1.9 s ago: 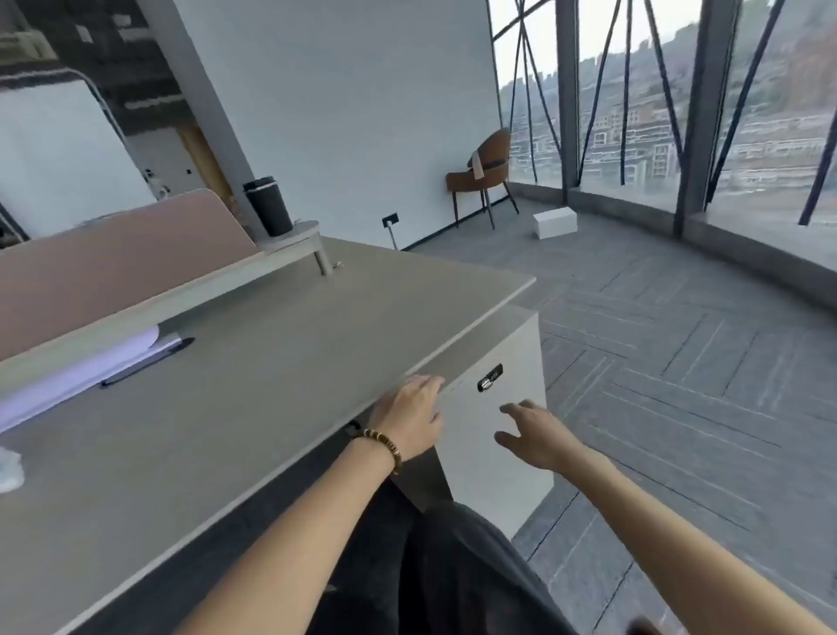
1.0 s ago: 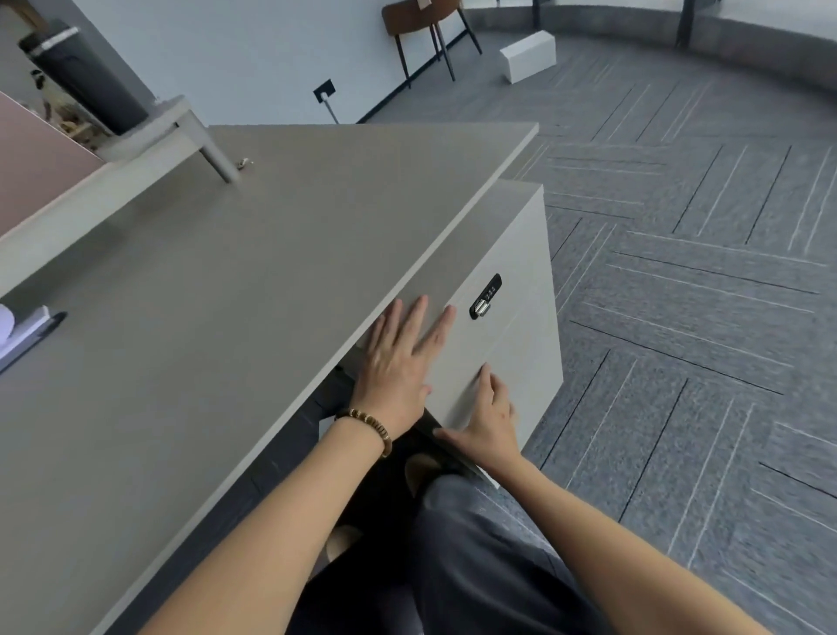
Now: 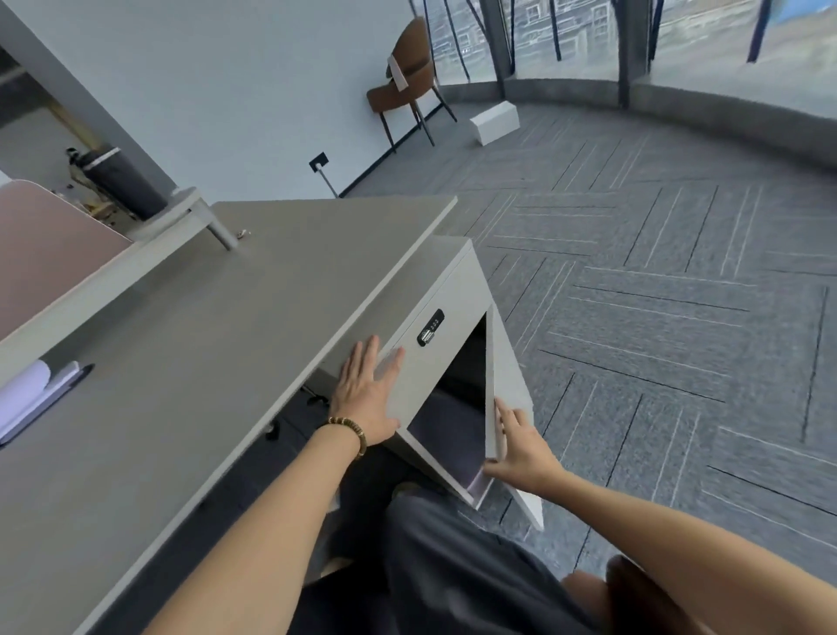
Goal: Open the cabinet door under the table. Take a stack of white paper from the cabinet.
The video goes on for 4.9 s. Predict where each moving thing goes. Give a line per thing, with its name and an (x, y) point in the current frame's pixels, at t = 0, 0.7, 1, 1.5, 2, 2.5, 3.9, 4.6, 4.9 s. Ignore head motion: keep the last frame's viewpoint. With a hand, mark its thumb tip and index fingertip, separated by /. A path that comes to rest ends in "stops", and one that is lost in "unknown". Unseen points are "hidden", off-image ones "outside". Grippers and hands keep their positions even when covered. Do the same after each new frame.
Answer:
light gray cabinet door: (513, 412) (573, 381) (575, 378) (612, 373) stops
stack of white paper: (451, 432) (451, 432) (451, 432) (451, 432) (451, 432) (451, 432) (458, 435) (480, 440) (498, 456)
left hand: (397, 417)/(396, 341) (425, 421)/(393, 338) (433, 417)/(398, 340) (455, 405)/(434, 360) (470, 409)/(445, 382) (474, 423)/(445, 406) (486, 466)/(449, 457) (503, 482)/(475, 478) (504, 481)/(489, 499)
right hand: (481, 466)/(495, 397) (609, 376)/(632, 357) (595, 372)/(638, 326) (580, 363)/(617, 323) (522, 382)/(538, 352) (494, 402)/(506, 387) (487, 428)/(493, 419) (526, 440)/(525, 433) (544, 457)/(540, 447)

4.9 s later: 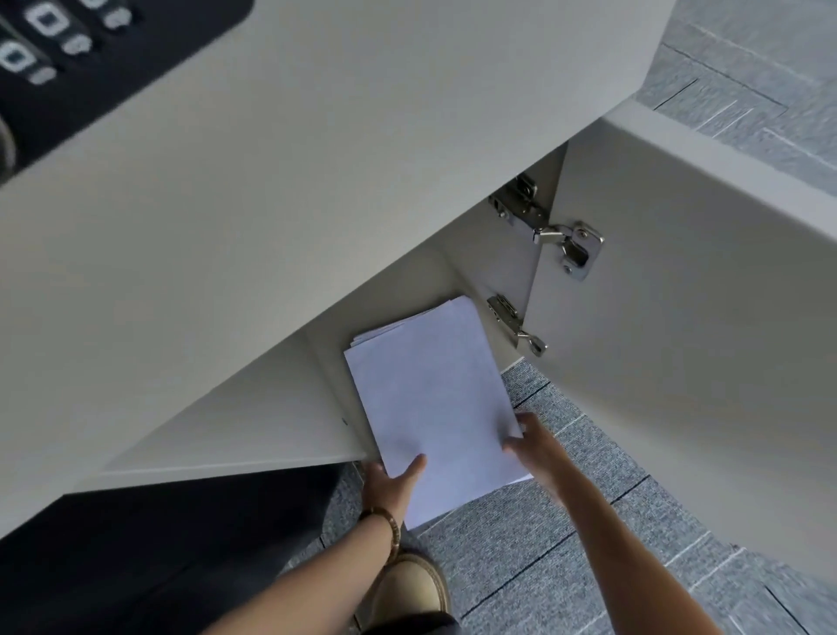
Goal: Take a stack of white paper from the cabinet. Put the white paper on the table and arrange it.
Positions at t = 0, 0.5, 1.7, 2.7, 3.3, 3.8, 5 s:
stack of white paper: (435, 410) (438, 410) (370, 548) hidden hidden hidden hidden
left hand: (425, 459)/(394, 463) (425, 449)/(422, 450) (298, 551)/(314, 494) unknown
right hand: (507, 454)/(509, 424) (480, 412)/(497, 410) (522, 572)/(556, 510) unknown

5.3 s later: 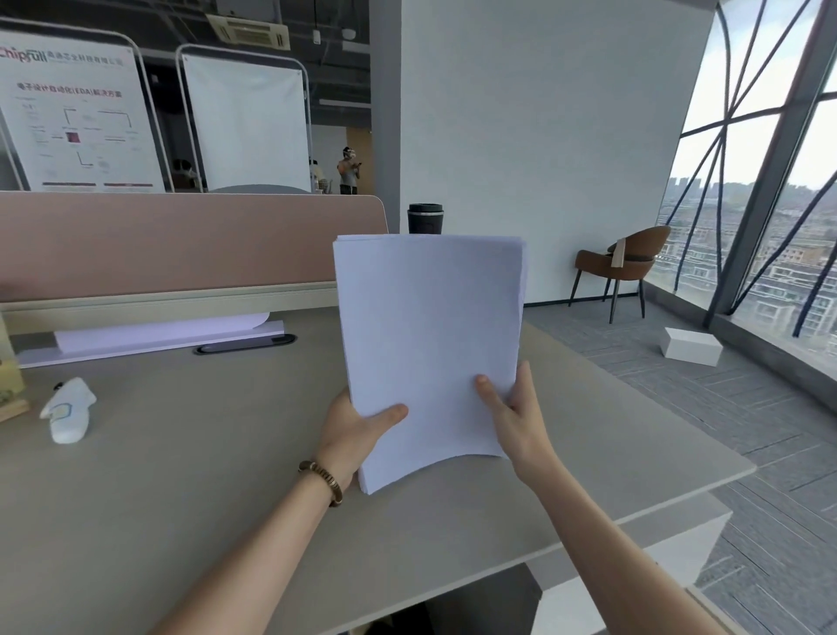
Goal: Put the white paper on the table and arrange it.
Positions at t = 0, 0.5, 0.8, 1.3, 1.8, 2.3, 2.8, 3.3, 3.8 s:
stack of white paper: (429, 354) (426, 355) (441, 354) (489, 348) (506, 358) stops
left hand: (407, 409)/(397, 386) (401, 418)/(403, 408) (409, 415)/(411, 409) (464, 355)/(458, 343) (490, 360)/(469, 361) (478, 360)/(457, 366) (477, 359)/(452, 360) (479, 362)/(448, 360) (480, 341)/(452, 346)
right hand: (479, 376)/(490, 371) (479, 386)/(487, 364) (491, 391)/(497, 381) (535, 345)/(535, 342) (540, 353)/(542, 355) (532, 349)/(535, 350) (535, 352)/(549, 357) (535, 351)/(549, 359) (538, 339)/(552, 337)

